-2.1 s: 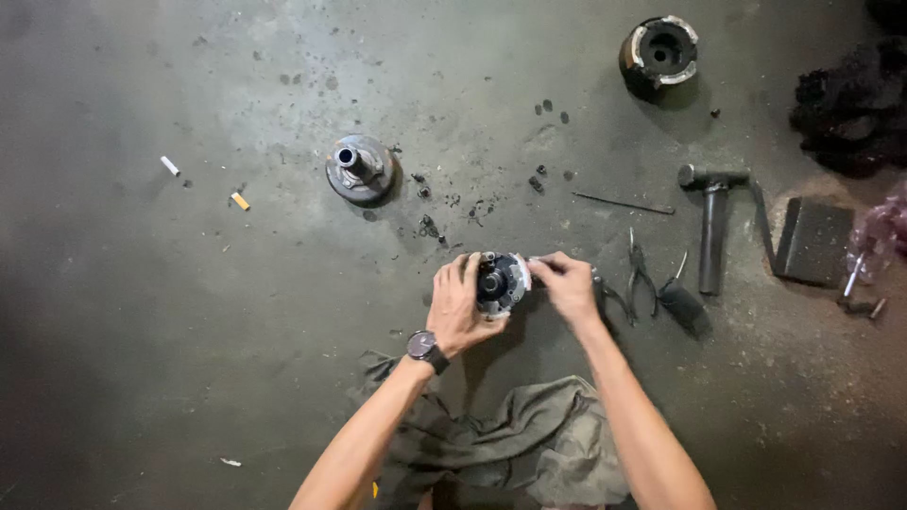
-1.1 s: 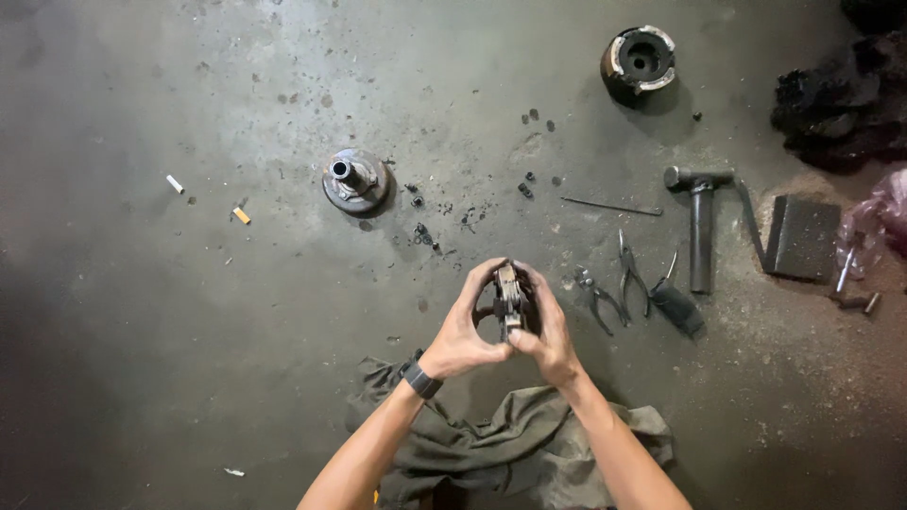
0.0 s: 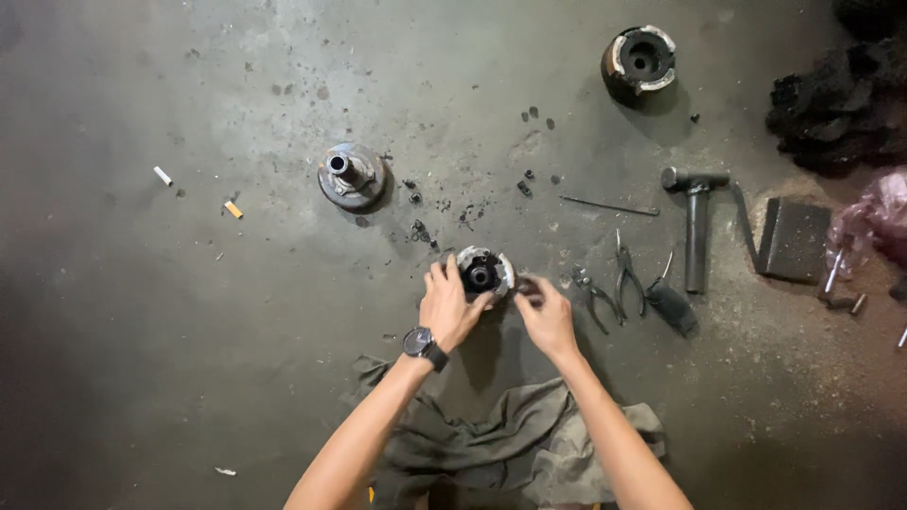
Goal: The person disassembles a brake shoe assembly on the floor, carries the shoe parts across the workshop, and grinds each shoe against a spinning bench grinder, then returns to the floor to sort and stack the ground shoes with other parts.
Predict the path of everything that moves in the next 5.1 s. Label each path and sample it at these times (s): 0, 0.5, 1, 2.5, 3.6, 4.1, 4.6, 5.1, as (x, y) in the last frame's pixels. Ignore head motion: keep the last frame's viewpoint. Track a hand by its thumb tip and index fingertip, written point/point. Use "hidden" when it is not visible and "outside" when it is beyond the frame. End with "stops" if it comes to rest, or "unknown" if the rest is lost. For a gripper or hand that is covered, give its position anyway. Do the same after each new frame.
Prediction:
round black clutch hub plate: (482, 276) (488, 273) (488, 272) (486, 269) (494, 275) (483, 279) (519, 306) (540, 345)
curved metal brake shoe: (505, 269) (504, 259) (504, 264) (528, 277) (555, 278) (507, 269) (561, 297) (593, 332)
curved metal brake shoe: hidden hidden hidden hidden hidden (482, 304) (524, 349) (534, 403)
curved metal brake shoe: hidden hidden hidden hidden hidden (467, 263) (482, 281) (501, 305)
left hand: (489, 299)/(449, 255) (492, 310)/(467, 250) (484, 305)/(468, 253) (492, 301)/(463, 250) (490, 319)/(511, 249) (484, 312)/(460, 251) (524, 371)/(446, 246) (534, 429)/(458, 270)
right hand: (518, 296)/(523, 276) (496, 259)/(517, 251) (499, 261)/(519, 252) (544, 261)/(547, 245) (550, 282)/(547, 268) (519, 271)/(514, 256) (587, 298)/(572, 289) (621, 336)/(614, 318)

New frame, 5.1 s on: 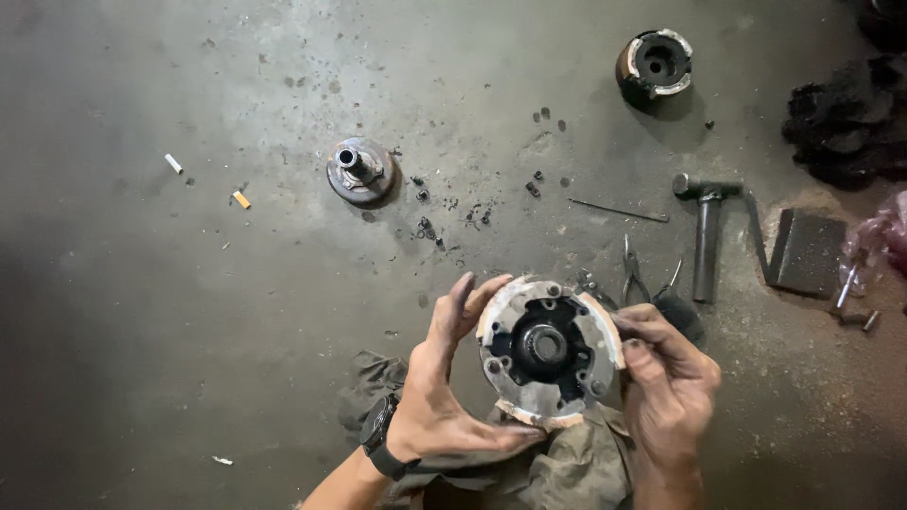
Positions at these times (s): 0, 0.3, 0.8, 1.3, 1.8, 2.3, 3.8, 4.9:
round black clutch hub plate: (546, 348) (552, 361) (556, 370) (556, 371) (555, 369) (550, 371) (498, 287) (492, 280)
curved metal brake shoe: (601, 337) (610, 352) (616, 364) (616, 364) (614, 363) (619, 360) (524, 281) (510, 290)
curved metal brake shoe: (537, 407) (538, 417) (543, 418) (544, 418) (543, 419) (535, 417) (495, 314) hidden
curved metal brake shoe: (507, 306) (510, 320) (512, 334) (514, 335) (513, 335) (508, 333) (479, 269) (475, 262)
left hand: (537, 433)/(465, 268) (535, 442)/(484, 279) (535, 437)/(502, 309) (538, 435)/(497, 314) (537, 437)/(493, 314) (534, 438)/(487, 313) (490, 328)/(476, 254) (501, 315)/(467, 258)
right hand: (629, 343)/(622, 324) (641, 359)/(634, 340) (646, 374)/(634, 353) (646, 370)/(634, 349) (646, 367)/(633, 347) (637, 370)/(627, 344) (534, 279)/(532, 270) (517, 309)/(512, 276)

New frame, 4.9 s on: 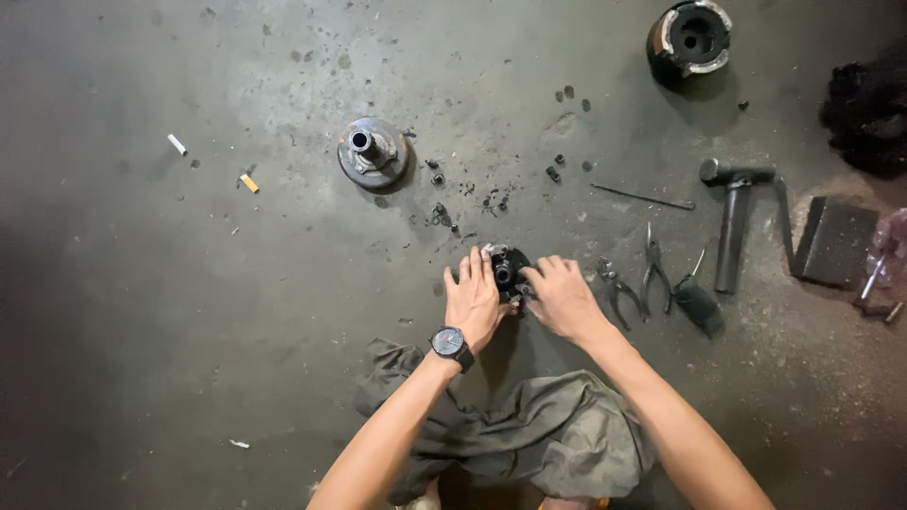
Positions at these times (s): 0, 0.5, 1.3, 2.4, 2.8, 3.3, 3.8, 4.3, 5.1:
round black clutch hub plate: (506, 273) (510, 282) (504, 272) (514, 281) (485, 272) (487, 269) (493, 270) (504, 258) (536, 238)
curved metal brake shoe: (527, 288) (558, 242) (583, 243) stops
curved metal brake shoe: hidden hidden (518, 258) (565, 244) (579, 249) stops
curved metal brake shoe: (489, 255) hidden hidden (502, 260) (499, 261) (513, 283) (568, 258) (571, 251) (565, 249)
left hand: (515, 309)/(481, 251) (508, 314)/(496, 249) (508, 285)/(483, 244) (505, 298)/(513, 273) (479, 283)/(482, 264) (486, 284)/(482, 263) (490, 284)/(486, 262) (501, 266)/(496, 246) (502, 264)/(505, 233)
right hand: (531, 303)/(527, 270) (556, 254)/(564, 232) (511, 265)/(538, 238) (563, 262)/(558, 238) (490, 263)/(517, 233) (516, 298)/(527, 268) (550, 296)/(538, 261) (599, 269)/(578, 220) (577, 270)/(586, 248)

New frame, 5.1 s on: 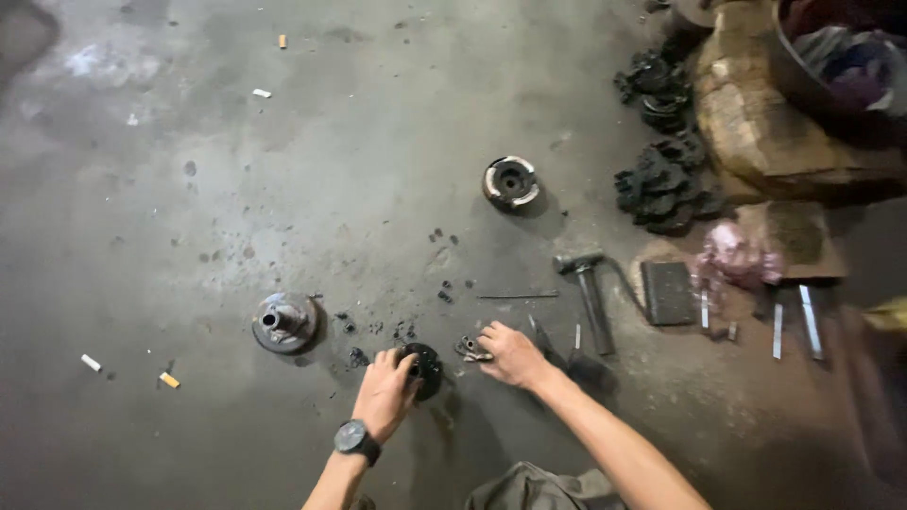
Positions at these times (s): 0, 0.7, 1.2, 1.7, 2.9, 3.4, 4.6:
curved metal brake shoe: (469, 354) hidden hidden hidden hidden hidden outside

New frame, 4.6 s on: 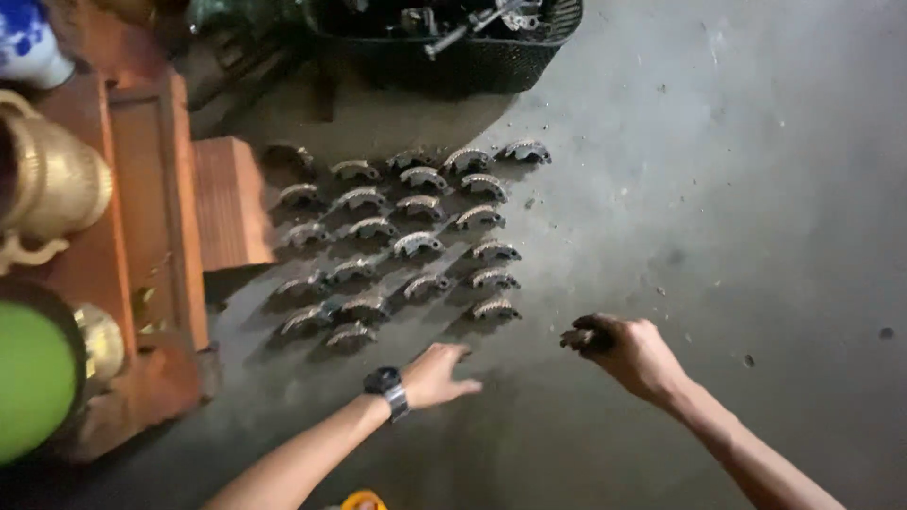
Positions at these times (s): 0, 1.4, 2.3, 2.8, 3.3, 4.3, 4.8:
curved metal brake shoe: (588, 339) (531, 129) hidden hidden hidden hidden hidden
left hand: (478, 387)/(468, 347) (439, 368)/(458, 337) unknown
right hand: (576, 340)/(570, 325) (524, 135)/(519, 132) unknown

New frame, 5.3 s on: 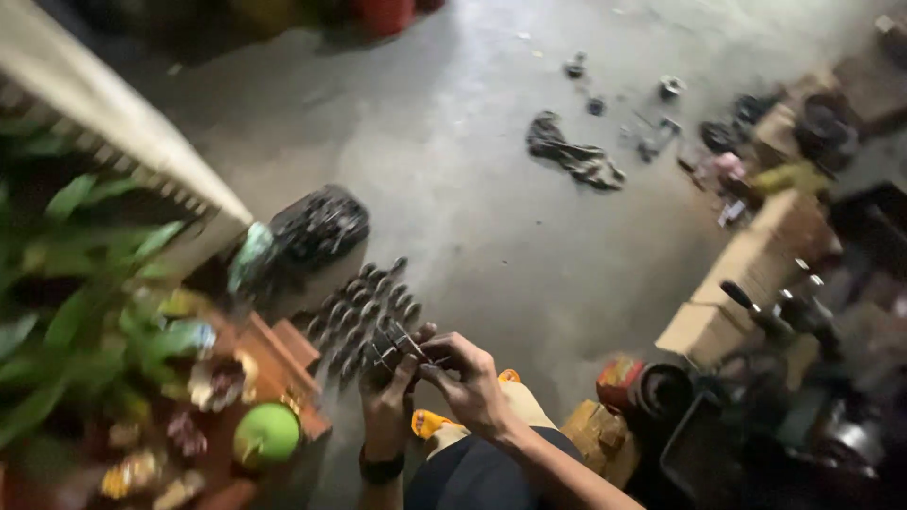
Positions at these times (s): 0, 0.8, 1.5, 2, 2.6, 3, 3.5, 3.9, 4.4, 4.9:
curved metal brake shoe: (381, 354) (631, 230) (658, 120) (782, 75) outside outside outside outside outside outside
curved metal brake shoe: (393, 348) (640, 231) (666, 124) (789, 79) outside outside outside outside outside outside
curved metal brake shoe: (407, 343) (649, 234) (675, 128) (797, 82) outside outside outside outside outside outside
left hand: (413, 356)/(423, 335) (645, 246)/(644, 244) (665, 141)/(668, 146) (795, 90)/(791, 96) outside outside outside outside outside outside
right hand: (422, 368)/(425, 354) (659, 257)/(666, 241) (679, 145)/(687, 134) (791, 94)/(801, 90) (864, 22)/(860, 20) outside outside outside outside outside

